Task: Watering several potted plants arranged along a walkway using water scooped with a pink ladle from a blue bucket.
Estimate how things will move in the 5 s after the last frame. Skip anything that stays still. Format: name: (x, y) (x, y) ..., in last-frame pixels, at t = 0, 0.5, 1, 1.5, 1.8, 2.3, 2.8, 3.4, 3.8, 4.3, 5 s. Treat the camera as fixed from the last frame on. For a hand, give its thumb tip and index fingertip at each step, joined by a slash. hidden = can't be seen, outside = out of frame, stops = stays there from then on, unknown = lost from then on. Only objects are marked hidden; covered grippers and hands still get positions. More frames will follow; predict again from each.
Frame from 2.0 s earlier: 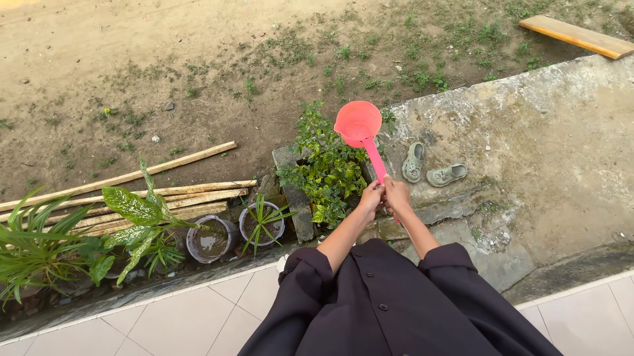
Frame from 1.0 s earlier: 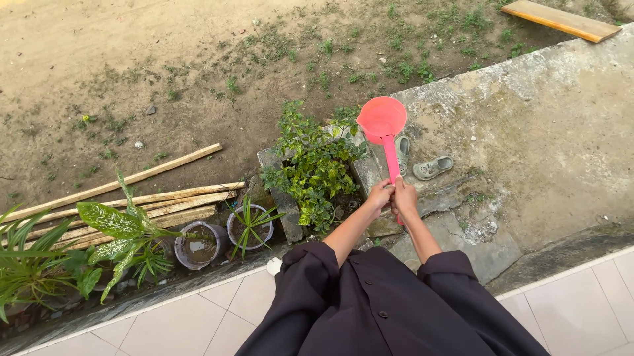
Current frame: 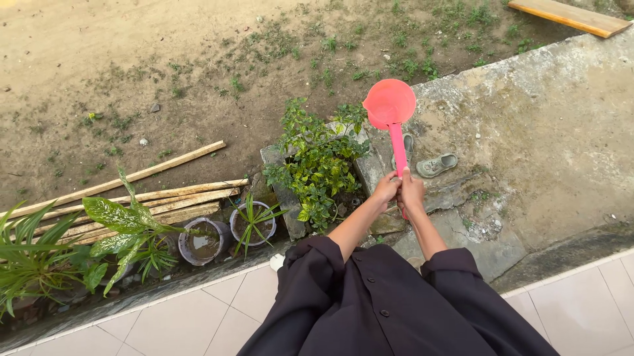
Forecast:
pink plastic ladle: (392, 116) (383, 132) (344, 144) (335, 136) (328, 125) (342, 107) (364, 117) (375, 139) (384, 157) (389, 152) (373, 150)
left hand: (401, 178)/(405, 174) (395, 189)/(399, 186) (373, 193)/(375, 193) (358, 188)/(362, 184) (356, 173)/(359, 170) (366, 159)/(369, 154) (382, 170)/(385, 167) (394, 187)/(395, 185) (402, 205)/(404, 203) (400, 204)/(403, 199) (390, 198)/(393, 195)
right hand: (407, 167)/(399, 182) (399, 177)/(394, 194) (372, 183)/(373, 201) (359, 178)/(357, 196) (355, 163)/(355, 181) (366, 147)/(364, 165) (383, 159)/(380, 176) (396, 179)/(393, 194) (404, 196)/(401, 211) (405, 194)/(398, 211) (395, 189)/(390, 206)

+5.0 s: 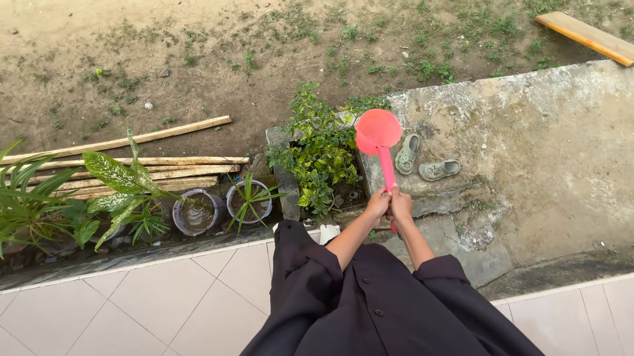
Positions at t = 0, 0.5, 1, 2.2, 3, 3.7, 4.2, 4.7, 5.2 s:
pink plastic ladle: (380, 141) (367, 129) (359, 121) (369, 142) (374, 143) (368, 145) (368, 142) (366, 147) (346, 160)
left hand: (390, 192)/(394, 190) (380, 181)/(383, 178) (369, 175)/(373, 173) (377, 190)/(382, 189) (384, 195)/(389, 192) (382, 189)/(385, 188) (377, 189)/(382, 189) (374, 194)/(379, 192) (357, 199)/(362, 202)
right hand: (396, 183)/(389, 198) (384, 172)/(380, 189) (373, 166)/(368, 181) (379, 181)/(375, 194) (387, 185)/(383, 200) (384, 181)/(382, 194) (381, 182)/(377, 196) (377, 188)/(373, 202) (359, 195)/(357, 206)

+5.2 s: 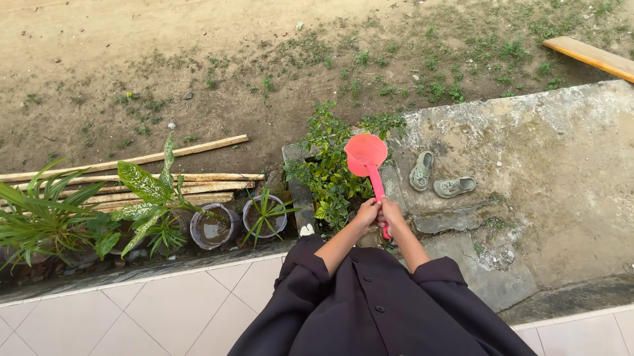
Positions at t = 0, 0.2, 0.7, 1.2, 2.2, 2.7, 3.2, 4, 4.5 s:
pink plastic ladle: (369, 162) (356, 168) (305, 173) (260, 185) (183, 227) (165, 231) (163, 231) (117, 237) (102, 236)
left hand: (381, 201)/(385, 204) (368, 204)/(373, 207) (324, 205)/(334, 204) (285, 215)/(295, 214) (219, 242)/(227, 242) (205, 247)/(213, 244) (206, 240)/(211, 237) (158, 245)/(162, 242) (141, 242)/(145, 238)
right hand: (382, 196)/(381, 206) (370, 199)/(370, 211) (325, 198)/(326, 213) (286, 209)/(286, 224) (216, 238)/(222, 251) (203, 241)/(210, 254) (202, 233)/(212, 244) (154, 239)/(162, 249) (139, 236)/(147, 246)

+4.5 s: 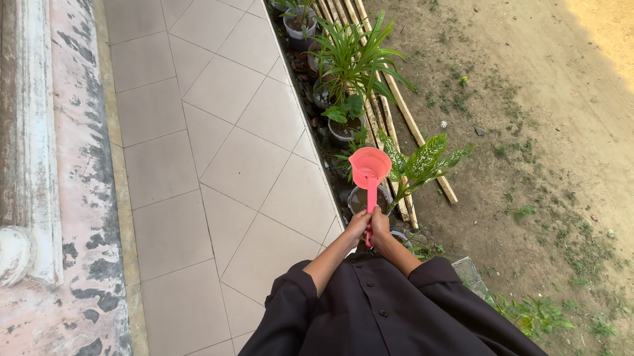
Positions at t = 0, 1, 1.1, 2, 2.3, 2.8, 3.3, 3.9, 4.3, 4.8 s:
pink plastic ladle: (371, 175) (368, 175) (368, 179) (363, 170) (361, 156) (355, 131) (347, 118) (340, 98) (340, 92) (344, 91)
left hand: (373, 212)/(377, 214) (373, 213)/(376, 215) (372, 215)/(377, 216) (367, 206)/(372, 207) (363, 191)/(366, 193) (354, 165)/(357, 169) (348, 151)/(352, 154) (343, 134)/(348, 136) (345, 129)/(349, 130) (345, 124)/(349, 127)
right hand: (376, 205)/(369, 215) (375, 206)/(370, 216) (375, 208)/(370, 217) (370, 200)/(364, 210) (366, 186)/(360, 195) (358, 161)/(352, 171) (351, 150)/(345, 154) (349, 131)/(341, 136) (350, 125)/(344, 131) (351, 123)/(344, 130)

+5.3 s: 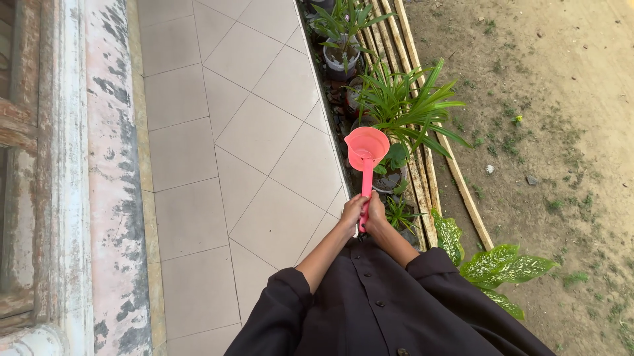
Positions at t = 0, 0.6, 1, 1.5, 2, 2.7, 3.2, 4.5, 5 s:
pink plastic ladle: (368, 157) (362, 138) (362, 130) (360, 128) (358, 114) (360, 88) (363, 78) (357, 68) (357, 63)
left hand: (367, 197)/(371, 196) (361, 176)/(365, 178) (360, 166)/(364, 167) (359, 162)/(364, 163) (358, 146)/(363, 149) (357, 122)/(362, 125) (361, 110)/(364, 113) (354, 103)/(357, 107) (351, 94)/(354, 99)
right hand: (374, 190)/(366, 198) (368, 170)/(361, 178) (367, 161)/(359, 168) (366, 158)/(358, 164) (364, 143)/(358, 150) (364, 120)/(357, 127) (367, 109)/(359, 115) (361, 100)/(353, 108) (358, 92)/(349, 99)

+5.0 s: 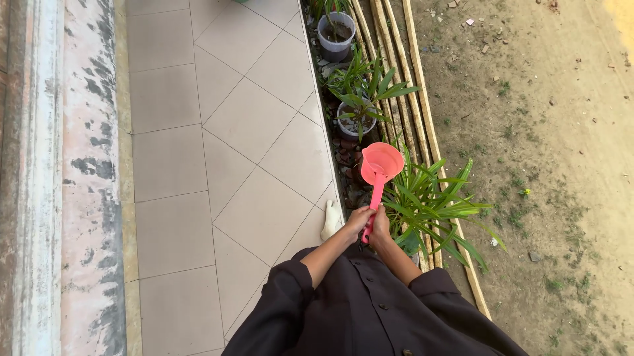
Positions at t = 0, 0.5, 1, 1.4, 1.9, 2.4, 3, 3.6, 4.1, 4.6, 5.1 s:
pink plastic ladle: (381, 171) (374, 170) (377, 188) (377, 180) (371, 167) (365, 157) (367, 128) (368, 128) (370, 127) (373, 127) (369, 112)
left hand: (375, 210)/(378, 214) (371, 206)/(372, 212) (379, 230)/(384, 232) (379, 222)/(382, 225) (372, 205)/(374, 210) (362, 196)/(365, 197) (362, 166)/(365, 169) (364, 165)/(367, 168) (365, 171)/(369, 172) (370, 172)/(373, 175) (370, 155)/(372, 159)
right hand: (381, 203)/(372, 210) (376, 200)/(367, 207) (384, 222)/(378, 232) (384, 214)/(377, 223) (375, 199)/(369, 207) (367, 190)/(360, 198) (367, 161)/(360, 170) (369, 161)/(361, 168) (370, 164)/(363, 174) (375, 166)/(368, 176) (374, 149)/(368, 160)

